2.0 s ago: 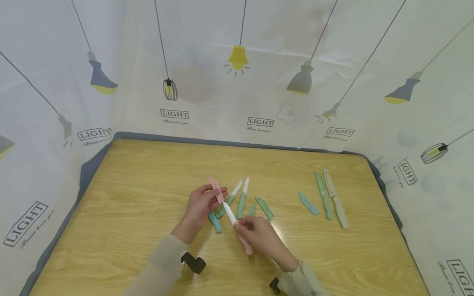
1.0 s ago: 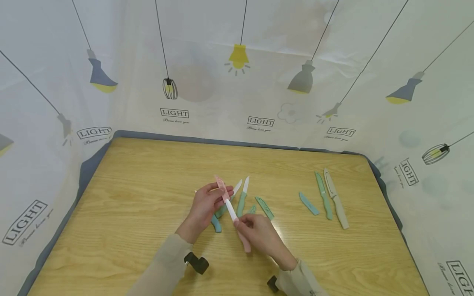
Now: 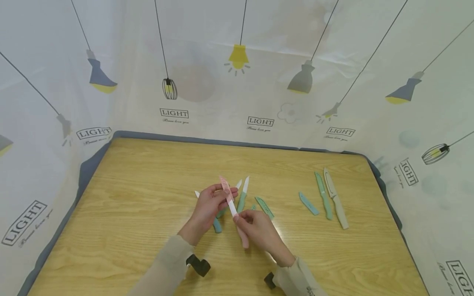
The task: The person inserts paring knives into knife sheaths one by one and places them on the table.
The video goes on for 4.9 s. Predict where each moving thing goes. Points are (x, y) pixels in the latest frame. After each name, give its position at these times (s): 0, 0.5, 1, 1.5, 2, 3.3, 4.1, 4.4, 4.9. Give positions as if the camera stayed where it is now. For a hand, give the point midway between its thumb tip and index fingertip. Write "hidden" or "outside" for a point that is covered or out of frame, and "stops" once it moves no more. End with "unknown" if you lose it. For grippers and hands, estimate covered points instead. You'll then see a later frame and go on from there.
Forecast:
pink paring knife: (237, 220) (238, 217) (237, 216) (237, 213) (238, 212) (306, 202) (318, 199) stops
pink knife sheath: (226, 189) (229, 190) (229, 191) (230, 192) (230, 192) (301, 185) (313, 184) stops
left hand: (230, 186) (233, 187) (233, 188) (234, 189) (233, 189) (207, 184) (193, 189) stops
right hand: (235, 215) (236, 212) (235, 209) (236, 207) (236, 207) (302, 196) (315, 199) stops

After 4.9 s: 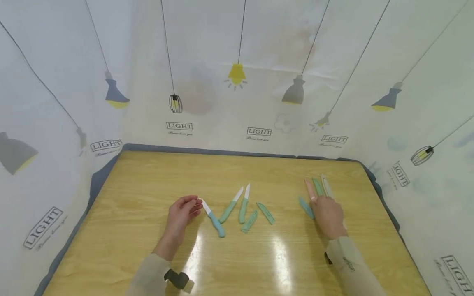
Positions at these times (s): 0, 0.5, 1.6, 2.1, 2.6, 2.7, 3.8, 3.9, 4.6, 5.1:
blue knife sheath: (307, 208) (307, 208) (286, 203) (288, 208) (288, 208) (288, 208) hidden hidden (253, 190) (221, 190)
left hand: (199, 196) (205, 195) (226, 194) (259, 190) (283, 198) (285, 197) (281, 197) (280, 199) (255, 186) (224, 183)
right hand: (311, 202) (310, 198) (287, 206) (306, 200) (312, 199) (311, 199) (308, 198) (308, 198) (285, 198) (268, 196)

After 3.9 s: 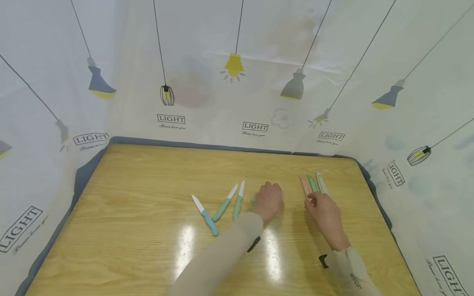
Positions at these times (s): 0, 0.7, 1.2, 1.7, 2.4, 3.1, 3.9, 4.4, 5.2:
blue paring knife: (205, 215) (205, 215) (205, 215) (205, 215) (204, 214) (203, 215) (211, 212) (226, 211) (236, 217)
blue knife sheath: hidden (250, 190) (216, 190) (187, 200) (168, 202) (166, 202) (175, 197) (196, 195) (213, 192)
left hand: (276, 197) (251, 184) (219, 181) (191, 189) (172, 191) (169, 191) (178, 187) (198, 185) (215, 183)
right hand: (304, 196) (281, 197) (264, 195) (238, 202) (210, 211) (211, 213) (212, 209) (226, 209) (234, 212)

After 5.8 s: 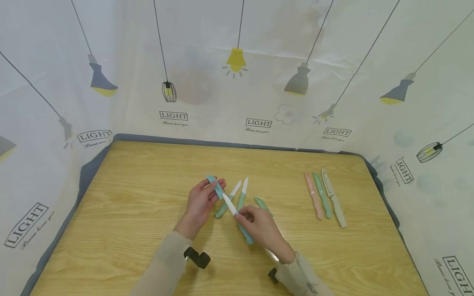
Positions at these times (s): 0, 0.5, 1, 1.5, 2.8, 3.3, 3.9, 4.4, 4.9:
blue paring knife: (238, 218) (239, 219) (238, 218) (237, 217) (237, 213) (239, 212) (240, 211) (246, 209) (270, 202)
blue knife sheath: (216, 187) (218, 186) (219, 187) (223, 190) (228, 192) (230, 193) (231, 195) (238, 193) (266, 187)
left hand: (218, 178) (220, 178) (221, 179) (225, 181) (229, 185) (232, 186) (233, 187) (231, 186) (222, 185)
right hand: (236, 212) (237, 213) (236, 213) (236, 211) (235, 206) (236, 204) (238, 206) (245, 207) (269, 200)

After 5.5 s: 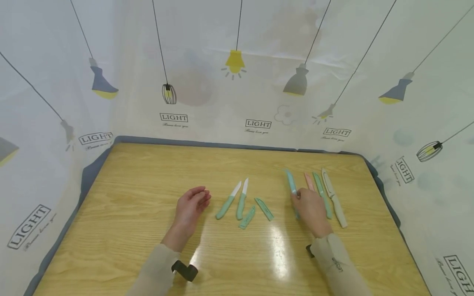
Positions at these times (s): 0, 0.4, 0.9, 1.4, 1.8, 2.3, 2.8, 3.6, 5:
green knife sheath: (247, 217) (247, 217) (247, 217) (247, 217) (247, 217) hidden hidden (236, 196) (214, 200)
left hand: (207, 188) (208, 188) (216, 189) (236, 194) (251, 202) (254, 208) (251, 208) (239, 191) (217, 190)
right hand: (292, 193) (298, 196) (298, 196) (298, 195) (296, 192) (295, 195) (295, 195) (286, 199) (247, 199)

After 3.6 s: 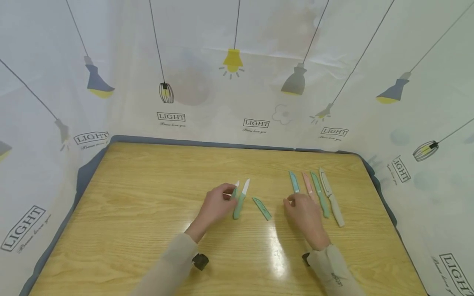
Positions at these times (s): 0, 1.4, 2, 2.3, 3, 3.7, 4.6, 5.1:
green paring knife: (241, 198) (241, 198) (241, 197) (240, 196) (241, 197) (250, 202) (250, 209) (243, 216)
green knife sheath: (234, 196) (213, 200) (209, 201) (210, 201) (210, 200) (215, 196) (218, 187) (219, 186)
left hand: (237, 191) (215, 190) (212, 191) (212, 191) (212, 190) (218, 186) (219, 177) (220, 177)
right hand: (284, 198) (245, 199) (239, 201) (239, 200) (243, 201) (251, 203) (249, 209) (243, 213)

